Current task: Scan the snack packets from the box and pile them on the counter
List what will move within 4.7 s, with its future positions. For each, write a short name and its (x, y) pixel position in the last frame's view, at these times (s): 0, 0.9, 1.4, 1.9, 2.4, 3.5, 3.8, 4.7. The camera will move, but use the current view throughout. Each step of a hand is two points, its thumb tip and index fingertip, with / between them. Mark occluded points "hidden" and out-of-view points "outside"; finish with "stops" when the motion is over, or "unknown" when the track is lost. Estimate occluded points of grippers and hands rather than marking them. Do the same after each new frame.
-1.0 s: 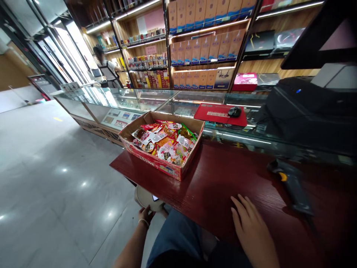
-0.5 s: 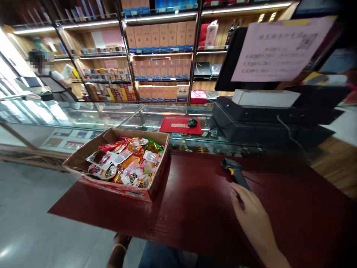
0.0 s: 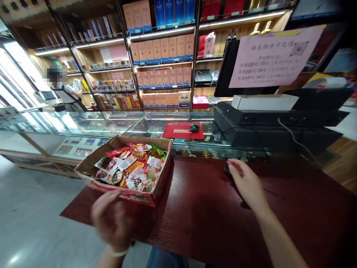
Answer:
black handheld barcode scanner: (229, 171) (229, 171) (229, 171) (229, 171) (239, 179) (256, 159) (242, 163) (213, 174)
small pink and white snack packet: hidden hidden hidden hidden (155, 145) (195, 166) (193, 164) (187, 162)
right hand: (231, 166)/(228, 161) (207, 186)/(204, 177) (205, 184)/(200, 178) (199, 185)/(195, 180) (243, 176)/(248, 177) (253, 162)/(247, 157) (244, 167)/(232, 165) (209, 190)/(208, 184)

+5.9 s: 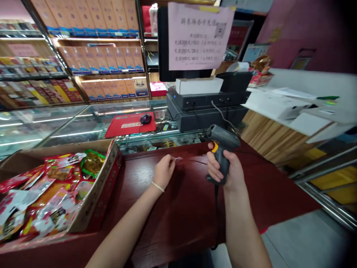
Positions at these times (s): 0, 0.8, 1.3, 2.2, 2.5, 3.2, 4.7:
black handheld barcode scanner: (222, 149) (279, 151) (238, 150) (129, 187) (129, 188) (142, 148) (223, 146)
small pink and white snack packet: (177, 159) (198, 148) stops
small pink and white snack packet: hidden hidden hidden (53, 197) (34, 181) (115, 138) (165, 158)
left hand: (175, 162)/(177, 163) (203, 155)/(205, 154) (142, 175)/(149, 167) (57, 200)/(46, 209) (32, 185)/(33, 187) (119, 144)/(113, 137) (160, 160)/(162, 158)
right hand: (223, 150)/(212, 150) (278, 155)/(262, 152) (235, 150)/(225, 150) (138, 186)/(135, 187) (137, 188)/(135, 187) (144, 159)/(154, 165) (218, 150)/(212, 149)

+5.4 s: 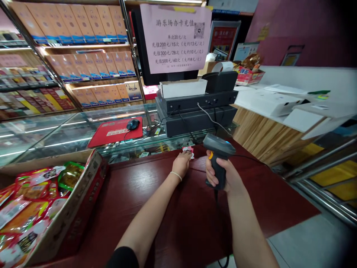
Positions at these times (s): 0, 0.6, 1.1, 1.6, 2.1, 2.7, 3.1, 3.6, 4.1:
black handheld barcode scanner: (219, 155) (180, 170) (100, 203) (96, 197) (141, 176) (149, 179) (149, 178) (194, 155) (211, 152)
small pink and white snack packet: hidden hidden (14, 210) (8, 200) (99, 163) (130, 168) (130, 168) (152, 160) (188, 154)
left hand: (189, 159)/(194, 155) (101, 187)/(107, 177) (1, 214)/outside outside (88, 177)/(83, 165) (124, 172)/(123, 166) (124, 172)/(123, 166) (147, 165)/(146, 158) (187, 157)/(189, 156)
right hand: (216, 159)/(209, 157) (175, 171)/(171, 172) (86, 220)/(99, 216) (82, 215)/(94, 208) (133, 188)/(138, 192) (144, 190)/(149, 183) (146, 190)/(150, 184) (187, 158)/(187, 159) (206, 152)/(202, 156)

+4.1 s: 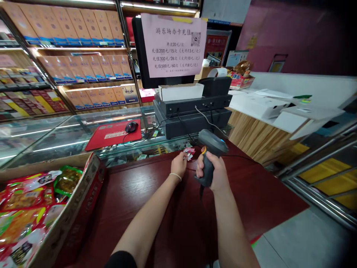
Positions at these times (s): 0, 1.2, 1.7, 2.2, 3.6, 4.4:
black handheld barcode scanner: (211, 153) (122, 192) (109, 201) (117, 198) (154, 182) (216, 161)
red-edged orange snack packet: hidden (9, 230) (7, 231) outside (113, 177) (161, 173)
left hand: (186, 159)/(188, 158) outside outside/(22, 216) outside (103, 179)/(107, 176) (154, 176)/(154, 172)
right hand: (206, 153)/(202, 156) (112, 207)/(122, 214) (97, 216)/(107, 216) (105, 211)/(115, 218) (149, 194)/(156, 190) (207, 166)/(204, 164)

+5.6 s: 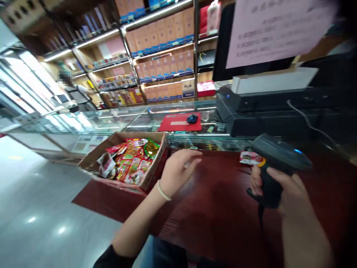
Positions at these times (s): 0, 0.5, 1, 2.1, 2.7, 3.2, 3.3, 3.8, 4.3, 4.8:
black handheld barcode scanner: (276, 164) (204, 165) (200, 167) (209, 166) (215, 166) (307, 166) (333, 170) outside outside (261, 151)
red-edged orange snack packet: hidden (137, 157) (136, 146) (177, 150) (176, 149) (222, 161) (236, 163) (274, 177) (282, 181) hidden
left hand: (199, 160)/(202, 154) (139, 159)/(136, 162) (128, 147)/(127, 150) (170, 154)/(167, 151) (170, 154)/(166, 150) (220, 163)/(217, 160) (235, 166)/(233, 164) (285, 186)/(283, 186) (277, 181)/(291, 177) (157, 150)/(160, 144)
right hand: (265, 166)/(260, 166) (196, 168)/(196, 168) (195, 172)/(194, 172) (203, 176)/(209, 172) (208, 173)/(214, 175) (297, 163)/(285, 174) (327, 169)/(310, 169) outside outside (249, 155)/(248, 158)

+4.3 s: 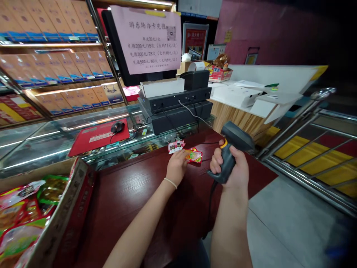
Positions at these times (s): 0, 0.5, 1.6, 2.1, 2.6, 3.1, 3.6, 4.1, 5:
black handheld barcode scanner: (233, 147) (156, 150) (138, 170) (154, 169) (147, 181) (166, 160) (221, 170) (237, 174) (123, 189)
red-edged orange snack packet: hidden hidden hidden (107, 178) (107, 179) (110, 178) (175, 160) (192, 157) (161, 180)
left hand: (187, 161)/(192, 154) (37, 203)/(46, 187) unknown
right hand: (229, 146)/(221, 146) (149, 157)/(152, 159) (132, 178)/(136, 184) (150, 177)/(157, 177) (146, 194)/(146, 181) (163, 169)/(168, 170) (213, 173)/(219, 180) (228, 177)/(230, 182) (114, 203)/(128, 205)

